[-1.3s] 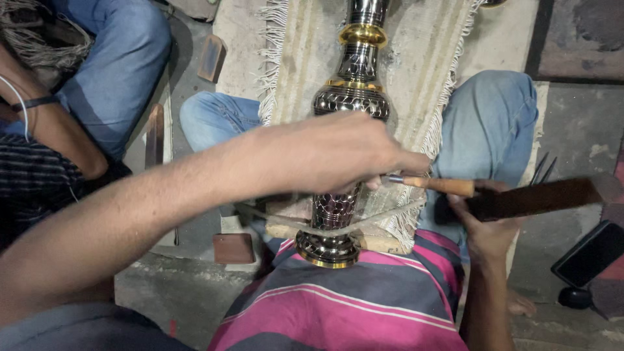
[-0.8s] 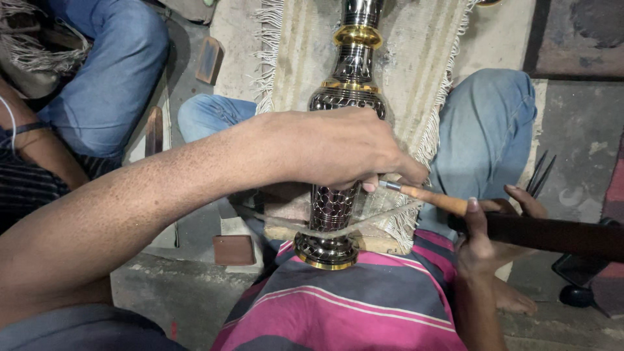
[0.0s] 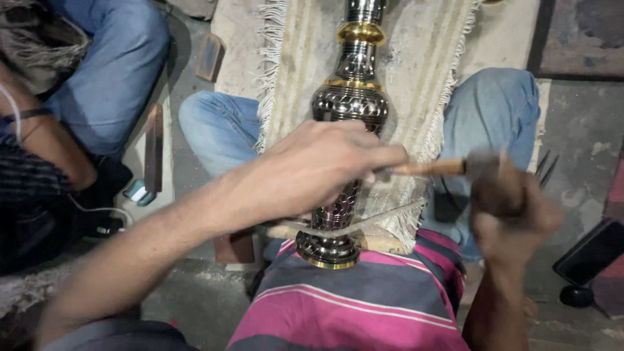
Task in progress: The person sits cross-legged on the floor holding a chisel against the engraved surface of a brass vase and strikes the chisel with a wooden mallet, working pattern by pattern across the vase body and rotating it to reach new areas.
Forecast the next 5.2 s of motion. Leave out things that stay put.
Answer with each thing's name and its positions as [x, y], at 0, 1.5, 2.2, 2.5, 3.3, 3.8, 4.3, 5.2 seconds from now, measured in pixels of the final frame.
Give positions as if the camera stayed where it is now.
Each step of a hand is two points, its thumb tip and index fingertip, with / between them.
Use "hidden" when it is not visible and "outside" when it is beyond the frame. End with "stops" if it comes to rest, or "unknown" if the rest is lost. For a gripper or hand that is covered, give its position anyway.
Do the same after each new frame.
small chisel with wooden handle: [411, 170] [398, 147] [416, 196] [406, 214] [314, 163] [324, 172] [328, 168] [389, 149]
wooden stick mallet: [495, 183] [566, 105] [481, 205] [556, 256] [403, 107] [240, 141] [332, 126] [573, 99]
left hand: [353, 177]/[398, 160] [357, 180]/[379, 145] [366, 185]/[398, 181] [366, 185]/[395, 188] [334, 176]/[323, 158] [334, 175]/[322, 164] [342, 176]/[334, 170] [359, 181]/[372, 154]
right hand: [479, 195]/[495, 183] [476, 141]/[504, 114] [467, 193]/[503, 194] [464, 195]/[506, 191] [448, 150]/[463, 110] [390, 141]/[374, 47] [441, 147]/[425, 81] [490, 146]/[508, 118]

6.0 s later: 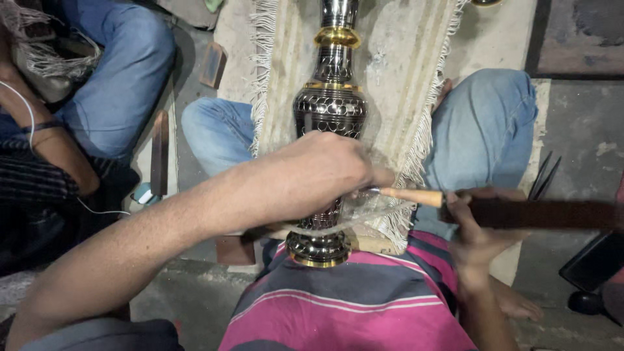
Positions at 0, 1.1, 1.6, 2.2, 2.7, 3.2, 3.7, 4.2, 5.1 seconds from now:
small chisel with wooden handle: [395, 193] [309, 162] [307, 173] [335, 165] [362, 157] [389, 166] [394, 199] [334, 151] [355, 154]
wooden stick mallet: [541, 214] [268, 115] [312, 130] [322, 134] [528, 63] [481, 144] [474, 210] [490, 126] [527, 70]
left hand: [346, 186]/[386, 178] [317, 176]/[309, 164] [324, 181]/[308, 169] [329, 184]/[320, 176] [332, 190]/[352, 158] [337, 199]/[373, 166] [346, 190]/[393, 184] [329, 178]/[323, 146] [331, 183]/[338, 150]
right hand: [454, 194]/[471, 200] [385, 128]/[386, 64] [411, 162]/[406, 83] [428, 166]/[424, 89] [448, 119]/[479, 82] [453, 166]/[474, 162] [449, 194]/[468, 197] [451, 155]/[470, 151] [442, 127]/[449, 89]

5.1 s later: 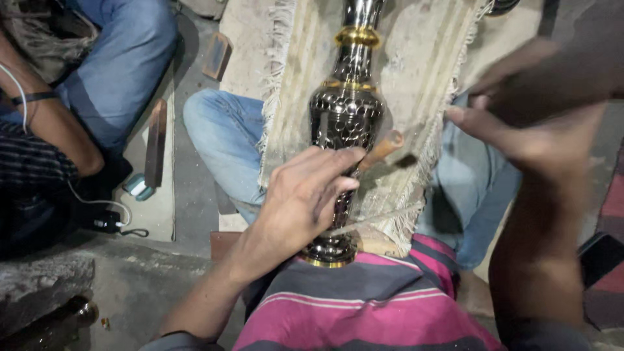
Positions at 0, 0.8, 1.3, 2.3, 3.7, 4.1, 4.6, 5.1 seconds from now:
black and gold engraved brass vase: [345, 120] [345, 120] [345, 120] [345, 120] [340, 118] [354, 124] [356, 123] [318, 123]
small chisel with wooden handle: [373, 156] [351, 155] [353, 156] [331, 170] [271, 9] [269, 18] [306, 137] [313, 131]
wooden stick mallet: [556, 83] [476, 124] [516, 56] [323, 130] [373, 50] [434, 39] [483, 74] [331, 51]
left hand: [346, 184]/[357, 151] [345, 180]/[341, 151] [346, 182]/[342, 155] [337, 185]/[327, 175] [307, 32]/[283, 5] [299, 31]/[278, 7] [332, 161]/[320, 126] [334, 158]/[320, 131]
right hand: [465, 134]/[473, 96] [480, 147]/[502, 135] [429, 125]/[452, 71] [418, 142]/[421, 84] [365, 134]/[395, 112] [385, 137]/[399, 101] [397, 137]/[421, 114] [406, 83]/outside

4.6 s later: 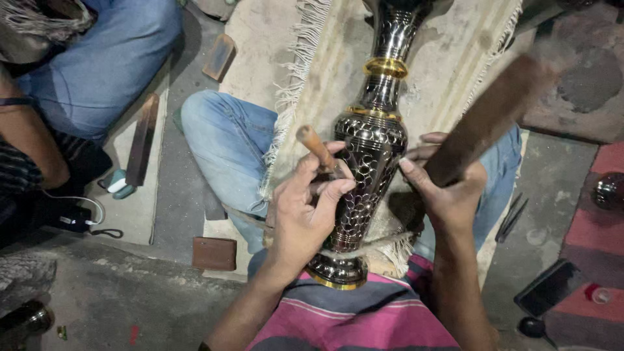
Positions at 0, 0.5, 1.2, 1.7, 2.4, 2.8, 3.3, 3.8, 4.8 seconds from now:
black and gold engraved brass vase: [370, 146] [374, 159] stops
small chisel with wooden handle: [324, 156] [331, 151] [329, 162] [326, 173] [320, 164] [332, 161] [396, 169] [403, 160] [332, 166]
wooden stick mallet: [492, 115] [378, 86] [338, 107] [297, 129] [203, 93] [263, 54] [473, 123] [529, 201] [306, 103]
left hand: [347, 182]/[339, 148] [349, 180]/[338, 152] [347, 181]/[338, 170] [349, 181]/[331, 176] [352, 181]/[332, 171] [354, 181]/[337, 168] [373, 191]/[383, 163] [379, 186]/[394, 156] [350, 183]/[342, 172]
right hand: [406, 163]/[430, 144] [444, 123]/[439, 38] [449, 98]/[391, 72] [421, 118]/[365, 78] [401, 133]/[335, 85] [483, 121]/[413, 71] [520, 156]/[542, 103] [494, 215]/[548, 195] [486, 161]/[434, 108]

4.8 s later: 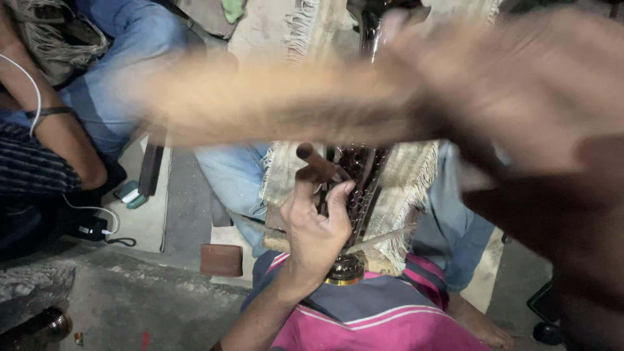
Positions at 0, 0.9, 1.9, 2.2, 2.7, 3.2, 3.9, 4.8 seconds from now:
black and gold engraved brass vase: [361, 158] [361, 158] [361, 158] [361, 158] [361, 158] [361, 158] [349, 143] [357, 138]
small chisel with wooden handle: [322, 166] hidden [339, 166] [363, 162] [400, 166] [295, 76] [291, 44] [332, 155]
wooden stick mallet: [283, 102] [343, 161] [295, 109] [409, 121] [580, 147] [461, 138] [391, 94] [530, 113]
left hand: [340, 181]/[332, 170] [340, 191]/[331, 172] [347, 184]/[340, 172] [364, 180]/[355, 158] [369, 189]/[388, 159] [325, 103]/[311, 81] [324, 66]/[310, 47] [350, 175]/[334, 153]
right hand: [453, 149]/[396, 101] [437, 165]/[393, 127] [471, 151]/[425, 80] [509, 186]/[482, 103] [521, 186]/[538, 148] [429, 182]/[458, 144] [372, 149]/[405, 121] [443, 155]/[463, 144]

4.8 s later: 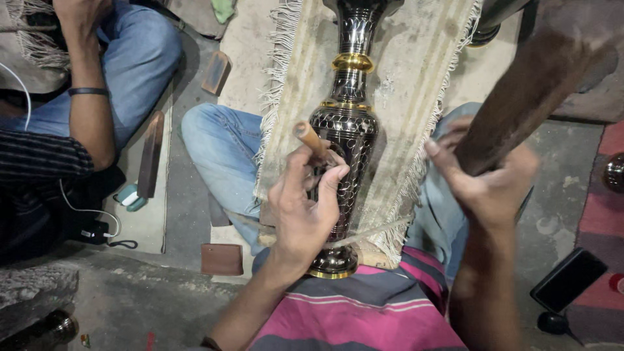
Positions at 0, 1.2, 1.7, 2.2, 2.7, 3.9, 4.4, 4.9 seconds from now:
small chisel with wooden handle: [320, 148] [392, 153] [407, 186] [409, 193] [405, 197] [362, 127] [333, 133] [348, 136]
wooden stick mallet: [517, 98] [550, 119] [484, 207] [496, 219] [494, 208] [538, 199] [472, 100] [388, 41]
left hand: [339, 168]/[321, 146] [353, 177]/[379, 147] [353, 178]/[404, 172] [356, 182]/[397, 181] [364, 184]/[394, 181] [351, 154]/[357, 125] [345, 158]/[333, 130] [349, 160]/[338, 133]
right hand: [432, 144]/[452, 132] [478, 136]/[503, 104] [465, 198]/[496, 193] [456, 213]/[469, 220] [465, 204]/[497, 194] [461, 182]/[500, 168] [443, 136]/[466, 115] [473, 103]/[468, 54]

